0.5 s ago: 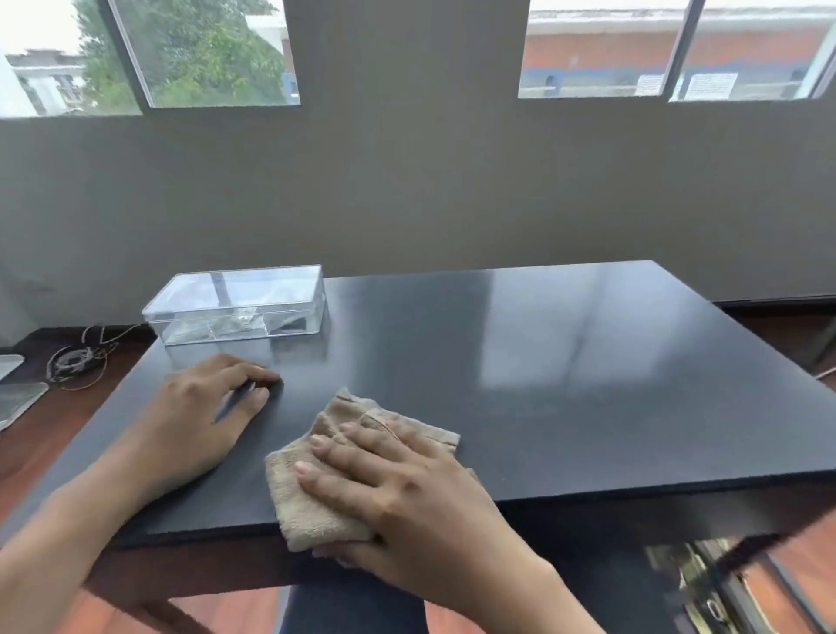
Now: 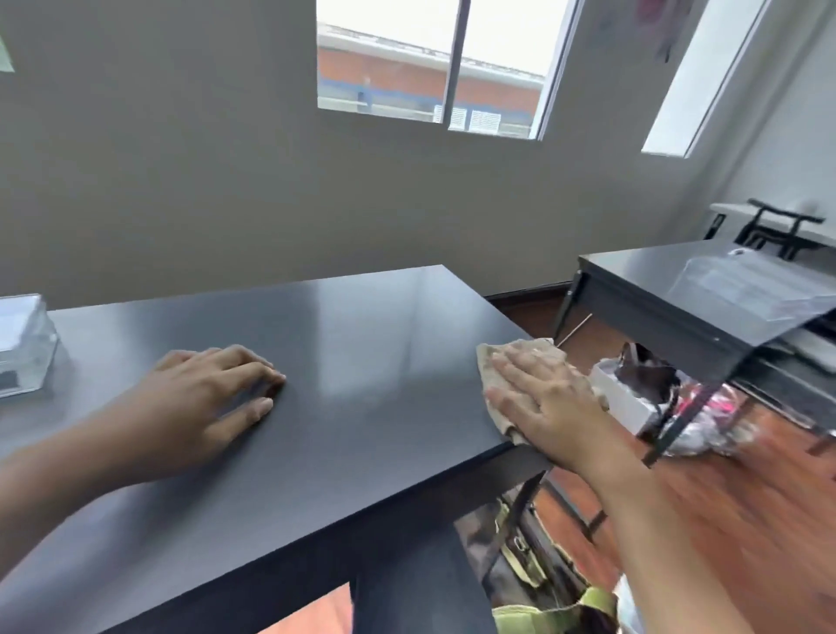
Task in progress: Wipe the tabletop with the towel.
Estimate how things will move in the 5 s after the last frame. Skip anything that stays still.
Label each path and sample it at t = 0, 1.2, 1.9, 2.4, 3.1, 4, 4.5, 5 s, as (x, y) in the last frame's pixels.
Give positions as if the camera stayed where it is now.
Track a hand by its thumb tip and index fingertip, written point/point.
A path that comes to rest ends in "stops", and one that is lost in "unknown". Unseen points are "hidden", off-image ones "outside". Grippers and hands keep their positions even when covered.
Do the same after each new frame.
beige towel: (529, 386) (417, 382) (352, 397) (372, 312) (274, 346) outside outside outside
left hand: (266, 398)/(281, 385) (268, 373)/(288, 362) (253, 379)/(254, 367) (226, 393)/(232, 382) outside outside outside outside
right hand: (492, 386)/(494, 352) (394, 393)/(380, 351) (341, 429)/(314, 377) (318, 301)/(336, 279) (222, 349)/(240, 314) outside outside outside

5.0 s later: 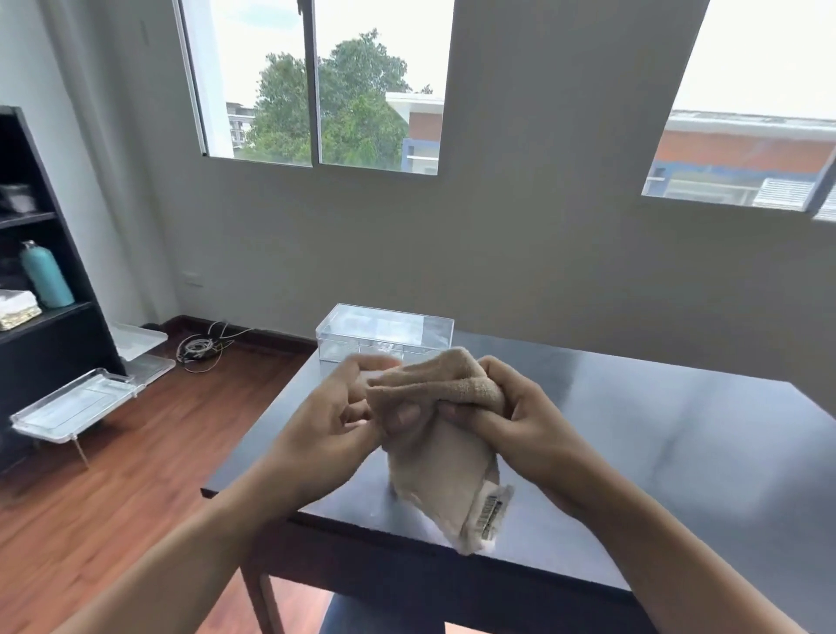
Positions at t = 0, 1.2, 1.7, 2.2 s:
beige towel: (441, 444) outside outside outside
left hand: (411, 411)/(406, 376) outside outside outside
right hand: (446, 410)/(451, 399) outside outside outside

